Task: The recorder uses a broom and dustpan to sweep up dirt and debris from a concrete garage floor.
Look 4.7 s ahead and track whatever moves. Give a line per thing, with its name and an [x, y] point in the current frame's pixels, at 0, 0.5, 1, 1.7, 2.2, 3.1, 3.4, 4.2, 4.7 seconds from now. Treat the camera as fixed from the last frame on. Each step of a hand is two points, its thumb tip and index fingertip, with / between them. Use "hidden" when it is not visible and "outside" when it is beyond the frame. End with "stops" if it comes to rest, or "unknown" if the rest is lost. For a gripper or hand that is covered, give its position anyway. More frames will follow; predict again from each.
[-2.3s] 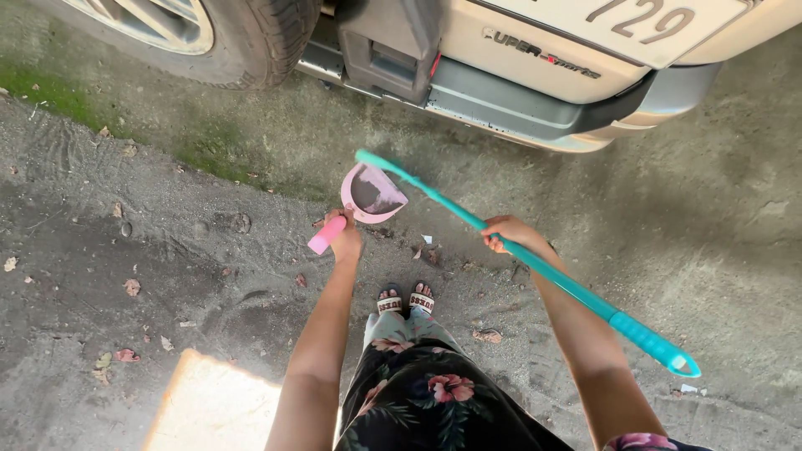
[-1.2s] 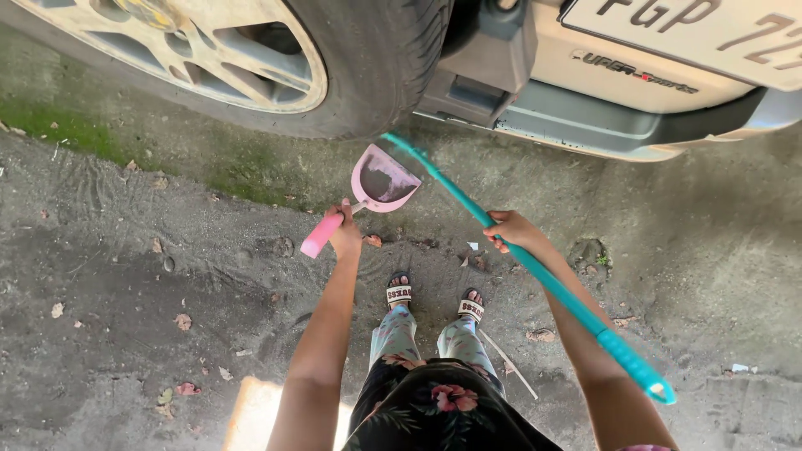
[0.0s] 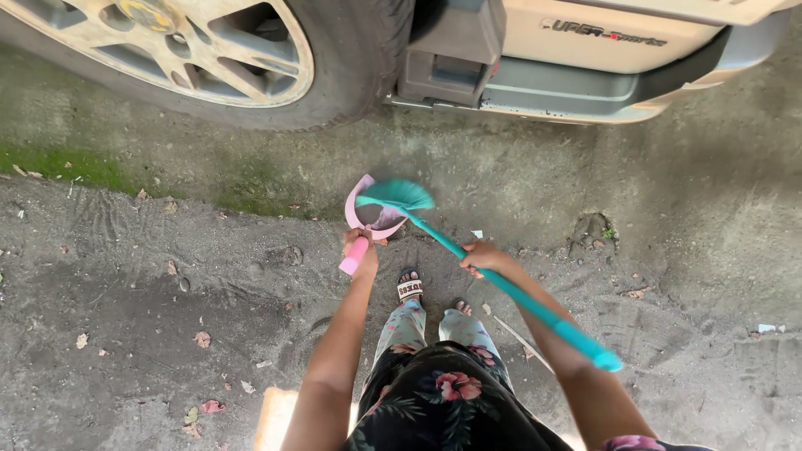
teal broom: [457, 251] [516, 230] [513, 263] [523, 266] [507, 285] [485, 255] [453, 251] [402, 195] [382, 206]
pink long-handled dustpan: [371, 217] [394, 229] [409, 240] [425, 245] [427, 250] [393, 268] [391, 268] [297, 225] [275, 211]
left hand: [369, 225]/[365, 233] [388, 252]/[386, 261] [408, 260]/[405, 269] [436, 261]/[429, 268] [440, 263]/[433, 270] [389, 271]/[384, 279] [382, 276]/[378, 285] [292, 241]/[291, 250] [267, 227]/[267, 238]
right hand: [461, 267]/[453, 257] [506, 246]/[509, 240] [515, 282]/[512, 262] [519, 281]/[521, 261] [512, 294]/[504, 286] [491, 272]/[480, 252] [460, 267]/[457, 256] [399, 212]/[401, 212] [384, 221]/[390, 223]

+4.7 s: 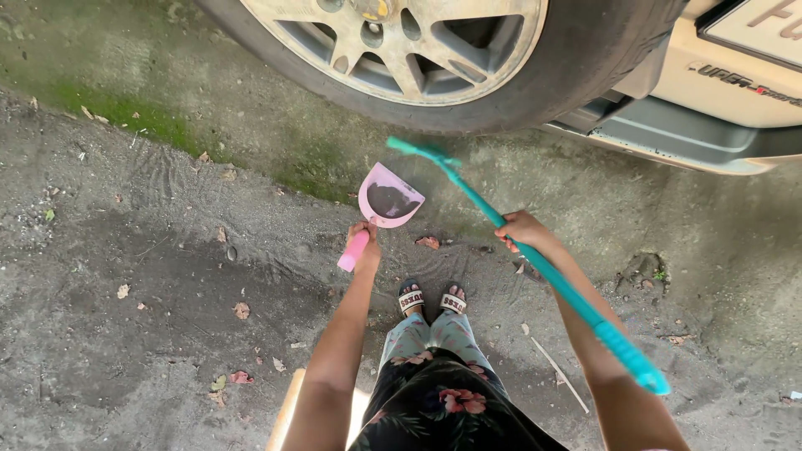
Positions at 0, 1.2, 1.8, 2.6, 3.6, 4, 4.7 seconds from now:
teal broom: [495, 218] [437, 203] [409, 198] [437, 228] [400, 254] [398, 203] [305, 193]
pink long-handled dustpan: [385, 204] [327, 180] [299, 188] [322, 203] [325, 223] [292, 205] [209, 160]
left hand: [376, 219]/[371, 229] [303, 187]/[306, 204] [280, 191]/[283, 204] [319, 223]/[314, 232] [325, 238]/[321, 246] [275, 222]/[273, 232] [196, 177]/[194, 185]
right hand: [495, 233]/[500, 236] [431, 168]/[431, 170] [406, 213]/[407, 205] [428, 246]/[429, 243] [400, 264]/[403, 263] [392, 216]/[393, 208] [299, 207]/[300, 196]

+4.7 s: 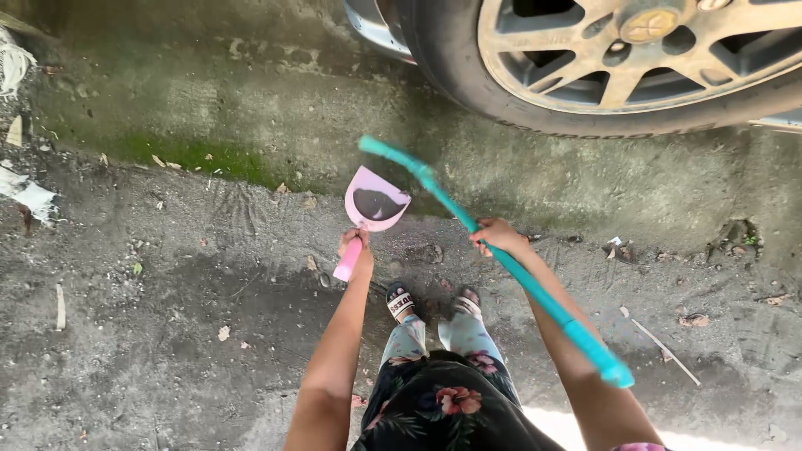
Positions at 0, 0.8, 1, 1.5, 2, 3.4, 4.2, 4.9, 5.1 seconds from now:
teal broom: [471, 225] [461, 165] [479, 183] [396, 154] [414, 155] [418, 211] [427, 232] [391, 196] [352, 226]
pink long-handled dustpan: [373, 207] [369, 150] [366, 132] [325, 122] [304, 133] [302, 170] [326, 183] [266, 189] [252, 193]
left hand: [364, 226]/[361, 233] [344, 150]/[342, 164] [335, 130]/[333, 148] [307, 122]/[304, 138] [280, 145]/[277, 156] [301, 199]/[296, 206] [321, 213]/[311, 219] [254, 213]/[250, 220] [254, 213]/[246, 224]
right hand: [468, 240]/[465, 229] [461, 177]/[464, 179] [459, 158]/[463, 161] [395, 158]/[398, 159] [403, 170]/[410, 168] [405, 228]/[406, 230] [414, 245]/[415, 246] [382, 209]/[389, 203] [352, 238]/[355, 229]

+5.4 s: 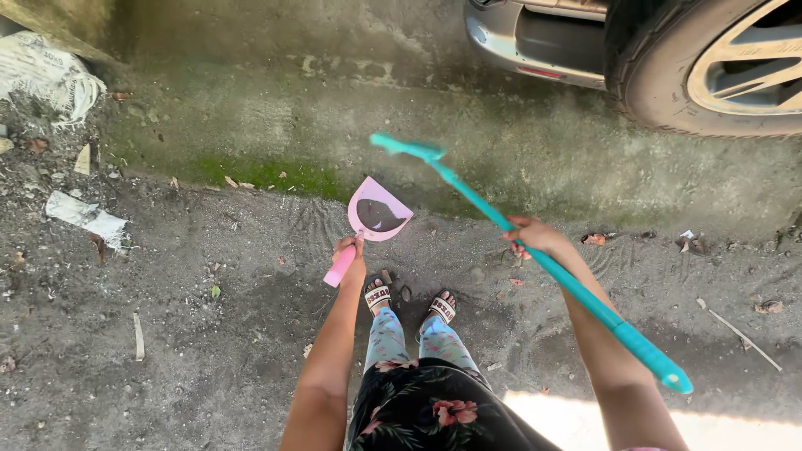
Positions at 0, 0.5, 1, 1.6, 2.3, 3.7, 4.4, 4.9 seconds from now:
teal broom: [501, 223] [438, 235] [472, 193] [468, 207] [456, 222] [364, 236] [377, 199] [288, 222]
pink long-handled dustpan: [375, 217] [355, 200] [332, 201] [335, 199] [336, 204] [265, 183] [216, 175] [174, 165]
left hand: [362, 234]/[358, 243] [353, 222]/[345, 227] [315, 215]/[315, 223] [325, 215]/[321, 223] [323, 218]/[320, 225] [265, 207]/[258, 214] [191, 192]/[191, 202] [160, 183]/[156, 191]
right hand: [503, 237]/[500, 218] [436, 249]/[436, 242] [462, 212]/[469, 203] [465, 230]/[469, 204] [457, 245]/[456, 218] [364, 251]/[369, 248] [361, 212]/[370, 211] [279, 242]/[291, 225]

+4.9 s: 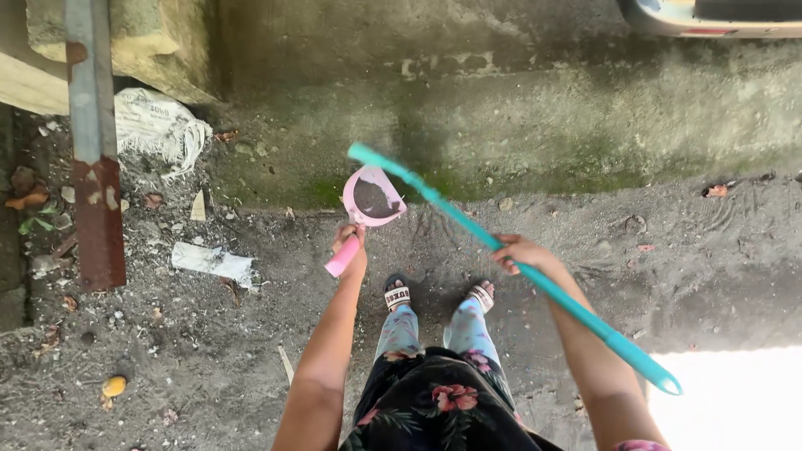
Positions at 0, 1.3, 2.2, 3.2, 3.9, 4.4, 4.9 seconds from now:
teal broom: [486, 238] [436, 222] [369, 196] [278, 107] [264, 133] [264, 132] [246, 154]
pink long-handled dustpan: [371, 203] [334, 226] [257, 222] [193, 195] [174, 195] [159, 216] [158, 238]
left hand: [363, 223]/[358, 232] [323, 252]/[322, 259] [231, 248]/[237, 255] [171, 234]/[191, 241] [132, 235]/[152, 245] [122, 253]/[143, 265] [121, 266]/[144, 272]
right hand: [490, 260]/[482, 240] [441, 237]/[440, 228] [373, 211]/[366, 195] [285, 122]/[276, 100] [272, 151]/[267, 131] [269, 149]/[273, 142] [255, 167]/[261, 165]

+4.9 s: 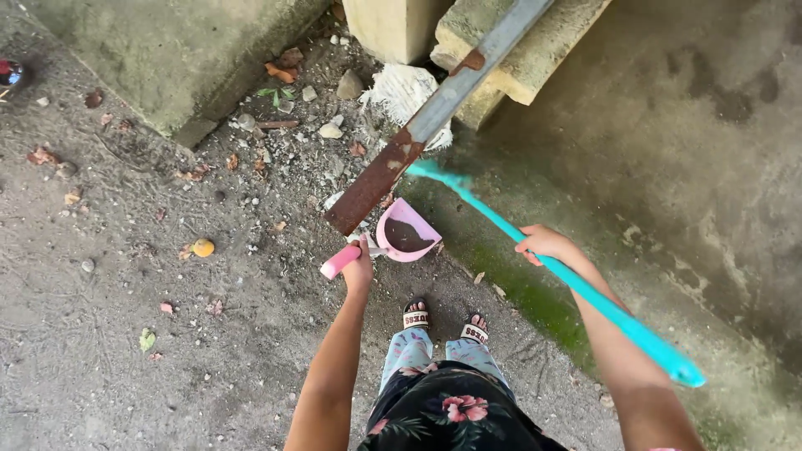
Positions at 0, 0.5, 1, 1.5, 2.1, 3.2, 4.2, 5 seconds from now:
teal broom: [516, 234] [483, 263] [523, 224] [551, 257] [527, 257] [508, 226] [484, 262] [544, 324]
pink long-handled dustpan: [401, 236] [389, 247] [413, 222] [418, 219] [415, 228] [393, 228] [392, 233] [458, 226]
left hand: [364, 235]/[365, 246] [362, 239]/[364, 245] [384, 230]/[382, 240] [395, 226]/[390, 238] [380, 235]/[382, 246] [357, 228]/[357, 239] [367, 235]/[371, 244] [427, 234]/[423, 236]
right hand: [515, 250]/[518, 250] [489, 279]/[491, 276] [518, 243]/[518, 228] [547, 271]/[540, 258] [525, 273]/[521, 252] [507, 242]/[510, 215] [489, 279]/[481, 259] [541, 340]/[541, 312]

